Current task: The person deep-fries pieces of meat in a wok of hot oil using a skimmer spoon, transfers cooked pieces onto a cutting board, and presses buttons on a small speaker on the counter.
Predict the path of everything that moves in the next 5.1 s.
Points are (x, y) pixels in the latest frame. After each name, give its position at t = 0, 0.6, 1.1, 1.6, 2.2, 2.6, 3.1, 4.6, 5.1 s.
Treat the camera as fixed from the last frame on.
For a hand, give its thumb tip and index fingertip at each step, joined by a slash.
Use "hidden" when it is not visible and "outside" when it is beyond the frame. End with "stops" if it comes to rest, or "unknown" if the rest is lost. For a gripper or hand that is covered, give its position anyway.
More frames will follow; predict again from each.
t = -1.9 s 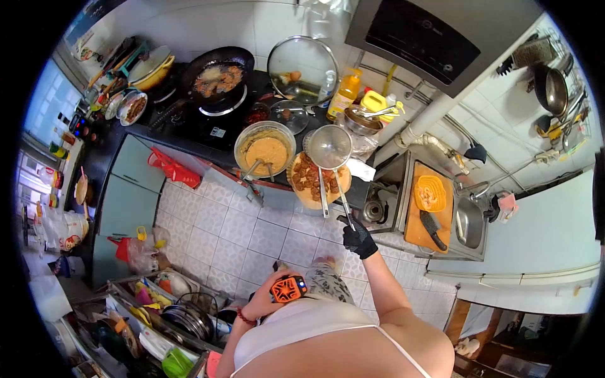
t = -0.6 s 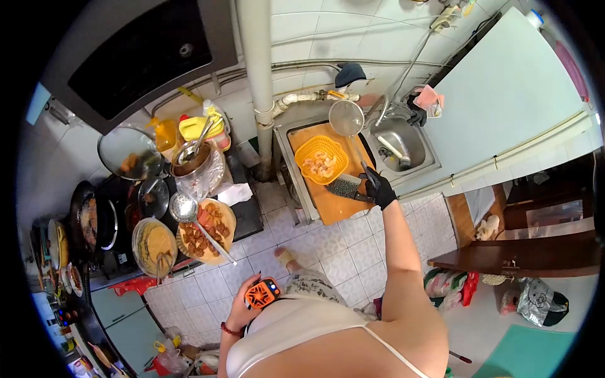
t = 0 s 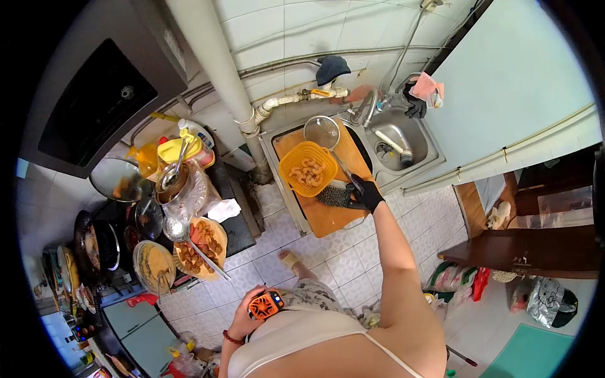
steel skimmer spoon: (183, 235) (183, 235) (182, 234) (160, 261) (81, 227) (86, 232) (87, 262) (84, 241) (78, 256)
small orange and black speaker-like device: (265, 304) (241, 321) (188, 360) (167, 371) (137, 355) (132, 347) (120, 349) (121, 340) (117, 341)
left hand: (273, 317)/(265, 290) (248, 331)/(235, 308) (197, 367)/(181, 350) outside/(160, 363) (144, 362)/(133, 349) (138, 352)/(127, 340) (126, 356)/(116, 343) (126, 346)/(115, 332) (123, 348)/(113, 333)
right hand: (353, 182)/(350, 178) (290, 228)/(286, 223) (214, 266)/(223, 273) (199, 306)/(206, 316) (90, 256)/(88, 249) (87, 246)/(89, 241) (87, 278)/(93, 279) (94, 269)/(94, 264) (86, 282)/(85, 275)

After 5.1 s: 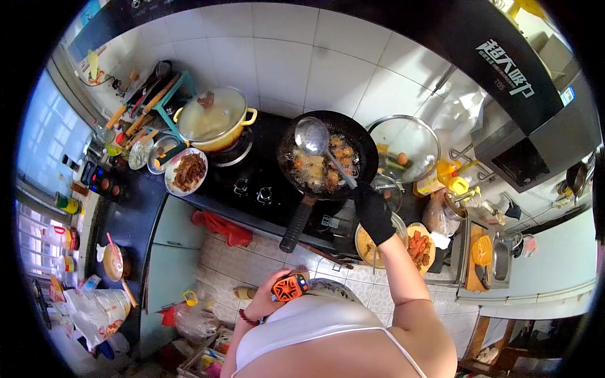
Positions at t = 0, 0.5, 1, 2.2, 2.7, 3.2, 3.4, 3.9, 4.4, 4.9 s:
steel skimmer spoon: (320, 146) (353, 143) (343, 177) (362, 159) (328, 180) (340, 139) (348, 129) (336, 151) (328, 172) (340, 147)
small orange and black speaker-like device: (289, 287) (286, 286) (302, 287) (293, 285) (280, 290) (292, 289) (297, 289) (301, 289) (292, 289) (284, 291)
batch of fried meat pieces: (336, 163) (336, 163) (332, 156) (336, 169) (309, 171) (315, 154) (321, 151) (314, 153) (309, 164) (326, 168)
left hand: (297, 302)/(291, 273) (293, 300)/(286, 272) (310, 299)/(303, 272) (301, 299)/(294, 271) (287, 304)/(280, 276) (299, 304)/(290, 276) (305, 302)/(297, 275) (311, 302)/(301, 274) (301, 303)/(292, 274) (291, 305)/(285, 276)
right hand: (357, 194)/(359, 186) (383, 198)/(385, 186) (402, 206)/(399, 194) (410, 183)/(410, 178) (379, 202)/(376, 200) (388, 174)/(387, 167) (393, 167)/(392, 156) (379, 174)/(379, 174) (376, 195)/(375, 194) (382, 193)/(384, 181)

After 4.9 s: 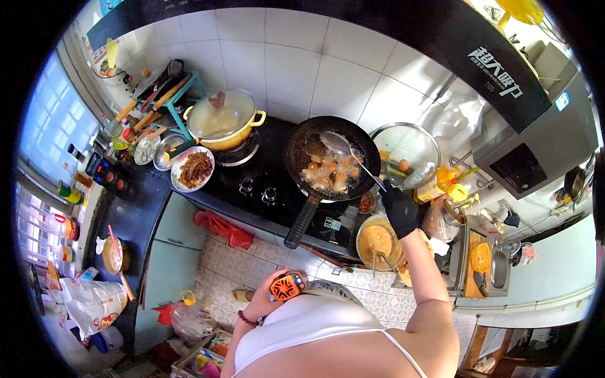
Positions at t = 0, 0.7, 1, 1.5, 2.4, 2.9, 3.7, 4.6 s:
steel skimmer spoon: (345, 149) (352, 136) (351, 131) (343, 156) (342, 172) (347, 163) (361, 141) (325, 170)
small orange and black speaker-like device: (286, 286) (300, 289) (307, 290) (308, 290) (306, 285) (303, 284) (298, 285) (286, 288)
left hand: (293, 301)/(287, 272) (307, 303)/(300, 274) (315, 303)/(307, 275) (316, 302)/(306, 276) (310, 296)/(304, 273) (307, 297)/(302, 271) (304, 299)/(296, 270) (294, 303)/(286, 275)
right hand: (384, 195)/(385, 183) (397, 180)/(396, 170) (391, 161)/(392, 153) (389, 174)/(388, 173) (387, 200)/(386, 200) (388, 197)/(387, 195) (399, 194)/(402, 186) (364, 207)/(366, 207)

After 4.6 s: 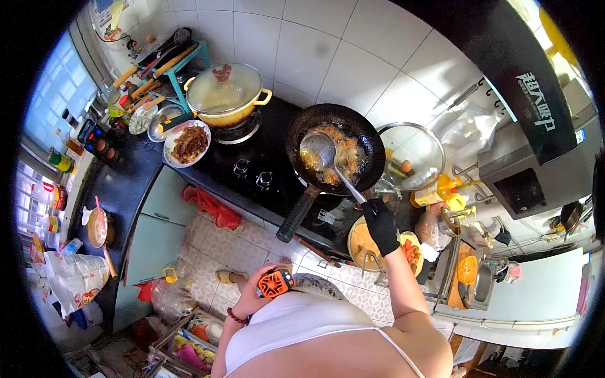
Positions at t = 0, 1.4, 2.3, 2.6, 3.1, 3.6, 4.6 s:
steel skimmer spoon: (328, 162) (352, 153) (343, 134) (336, 146) (340, 170) (335, 177) (331, 145)
batch of fried meat pieces: (332, 151) (329, 148) (319, 149) (316, 151) (320, 166) (319, 169) (313, 138)
right hand: (365, 206)/(367, 206) (377, 204)/(375, 203) (376, 167)/(377, 166) (374, 182)/(373, 176) (391, 201)/(386, 193) (390, 209)/(386, 208) (378, 162)/(378, 171)

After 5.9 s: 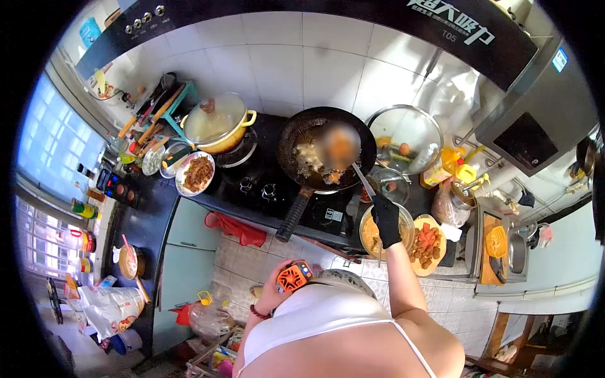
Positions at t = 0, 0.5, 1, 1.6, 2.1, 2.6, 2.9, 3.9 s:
steel skimmer spoon: (351, 163) (353, 144) (345, 150) (346, 159) (350, 158) (345, 150) (343, 158) (333, 152)
small orange and black speaker-like device: (294, 277) (270, 269) (241, 265) (231, 262) (233, 254) (239, 249) (241, 251) (244, 255)
batch of fried meat pieces: (338, 147) (348, 129) (349, 135) (356, 143) (357, 140) (351, 138) (346, 147) (336, 140)
left hand: (294, 286)/(290, 264) (274, 285)/(273, 255) (238, 277)/(250, 255) (227, 274)/(242, 254) (230, 267)/(243, 243) (236, 265)/(250, 238) (236, 265)/(248, 239) (246, 242)/(260, 253)
right hand: (374, 205)/(372, 200) (372, 195)/(372, 187) (356, 206)/(360, 195) (350, 214)/(345, 214) (345, 215)/(346, 213) (348, 213)/(344, 216) (346, 221)/(346, 216) (342, 216)/(336, 221)

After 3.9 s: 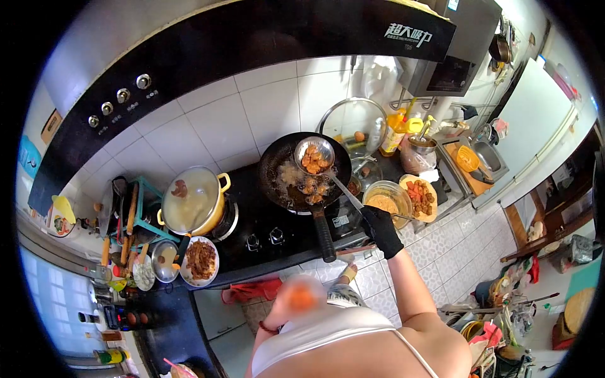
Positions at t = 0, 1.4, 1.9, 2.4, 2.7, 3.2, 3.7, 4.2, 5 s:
steel skimmer spoon: (325, 168) (322, 166) (317, 169) (358, 159) (434, 191) (438, 207) (441, 210) (363, 148) (319, 151)
small orange and black speaker-like device: (302, 298) (307, 300) (305, 298) (324, 288) (329, 282) (331, 278) (320, 287) (311, 299) (310, 291)
batch of fried meat pieces: (314, 159) (309, 158) (306, 160) (344, 148) (430, 184) (421, 195) stops
left hand: (298, 285)/(313, 286) (315, 312)/(309, 286) (311, 298)/(314, 281) (333, 294)/(334, 274) (335, 289)/(338, 269) (333, 273)/(342, 269) (321, 300)/(321, 274) (315, 311)/(312, 285) (319, 303)/(308, 278)
right hand: (363, 211)/(360, 218) (360, 216)/(357, 217) (357, 211)/(353, 217) (391, 208)/(389, 210) (436, 228)/(434, 228) (438, 233)/(437, 238) (439, 234)/(437, 236) (397, 194)/(396, 191) (362, 165)/(365, 169)

